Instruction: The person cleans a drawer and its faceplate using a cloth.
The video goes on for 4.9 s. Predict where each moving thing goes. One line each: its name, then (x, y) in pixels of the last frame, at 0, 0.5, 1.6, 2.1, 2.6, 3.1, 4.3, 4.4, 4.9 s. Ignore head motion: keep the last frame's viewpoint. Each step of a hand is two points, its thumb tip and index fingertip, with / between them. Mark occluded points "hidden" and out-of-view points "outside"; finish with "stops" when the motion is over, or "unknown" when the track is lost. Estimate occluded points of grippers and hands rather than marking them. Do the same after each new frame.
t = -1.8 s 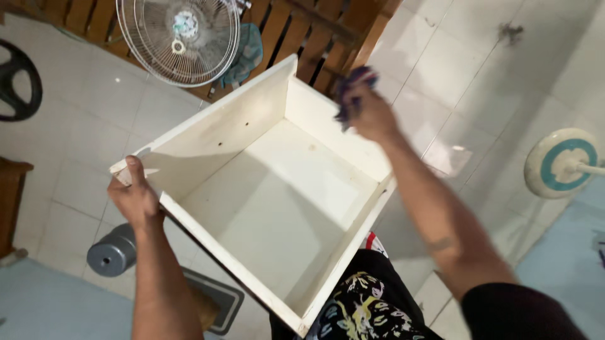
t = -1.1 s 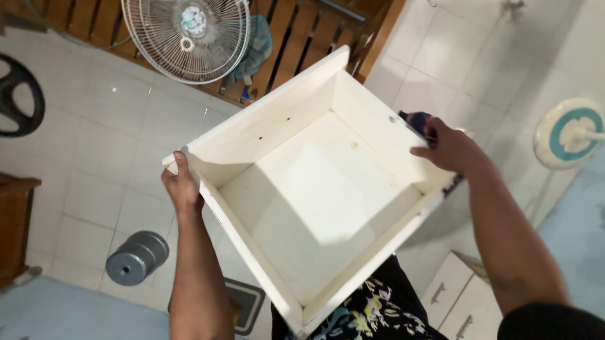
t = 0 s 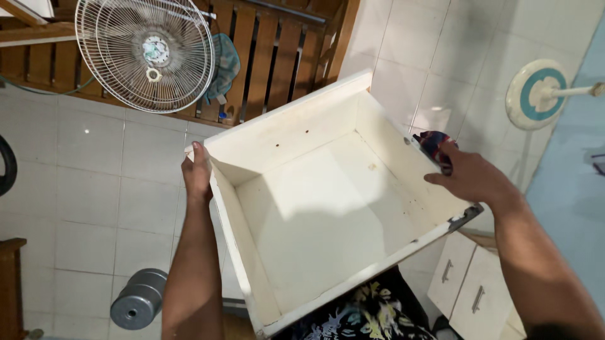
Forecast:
white wooden drawer: (326, 203) (321, 190) (324, 188) (326, 188) (330, 190) (338, 180) (325, 181) stops
dark purple patterned cloth: (435, 146) (429, 139) (347, 81) (334, 84) (331, 86) (206, 135) (345, 123) (362, 149) (323, 135)
left hand: (194, 143)/(206, 145) (195, 137)/(203, 139) (199, 139)/(206, 143) (197, 139)/(206, 143) (174, 151)/(203, 140) (170, 149)/(202, 131) (218, 138)/(210, 138) (219, 137)/(209, 137) (224, 130)/(212, 129)
right hand: (429, 179)/(445, 146) (421, 171)/(440, 148) (346, 78)/(360, 70) (325, 86)/(336, 79) (315, 89)/(321, 87) (219, 160)/(213, 150) (353, 150)/(356, 148) (357, 156)/(348, 149) (329, 157)/(331, 157)

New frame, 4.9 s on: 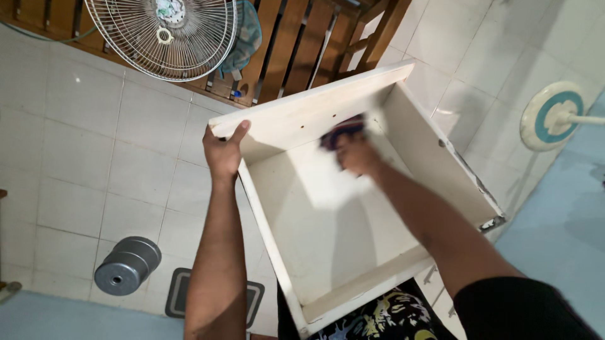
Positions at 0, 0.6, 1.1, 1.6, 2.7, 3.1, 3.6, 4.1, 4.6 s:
white wooden drawer: (348, 194) (353, 193) (357, 187) (340, 186) (441, 263) (533, 301) outside outside outside
dark purple patterned cloth: (342, 135) (331, 147) (341, 226) (411, 280) outside outside outside outside outside
left hand: (247, 123)/(233, 118) (247, 131)/(234, 126) (244, 141)/(224, 134) (254, 134)/(226, 116) (360, 192)/(346, 170) (457, 281)/(446, 270) outside outside outside
right hand: (345, 160)/(347, 159) (346, 164)/(348, 164) (321, 211)/(325, 212) (400, 283)/(416, 245) outside outside outside outside outside

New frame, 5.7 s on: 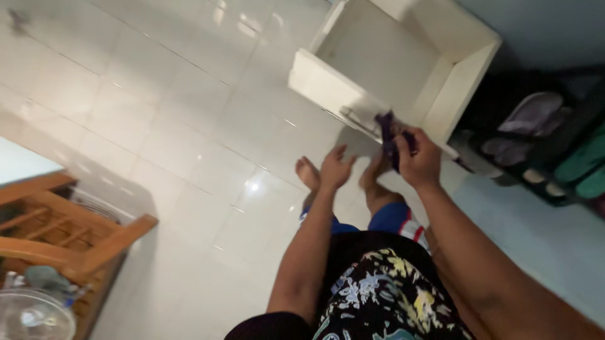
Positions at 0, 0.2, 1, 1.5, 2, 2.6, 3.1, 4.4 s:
white wooden drawer: (397, 66) (397, 66) (397, 66) (399, 69) (391, 61) (385, 52) (388, 45) (388, 45)
dark purple patterned cloth: (395, 139) (363, 188) (342, 220) (357, 138) (345, 120) (335, 121) (317, 120) outside
left hand: (355, 156)/(344, 146) (310, 168)/(304, 159) (314, 164)/(307, 154) (315, 63)/(285, 59) (299, 66)/(298, 69) (290, 66)/(284, 65) (295, 63)/(284, 89) outside
right hand: (398, 138)/(403, 132) (362, 172)/(368, 175) (362, 209)/(355, 205) (399, 116)/(373, 127) (374, 113)/(368, 121) (366, 109)/(355, 120) (318, 97)/(319, 93) outside

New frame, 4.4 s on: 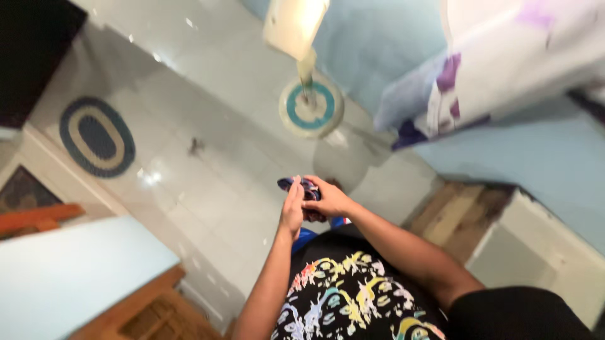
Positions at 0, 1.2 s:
dark purple patterned cloth: (304, 192) (269, 108)
left hand: (301, 189)/(301, 180) (283, 69)/(294, 93)
right hand: (304, 207)/(304, 180) (350, 75)/(324, 63)

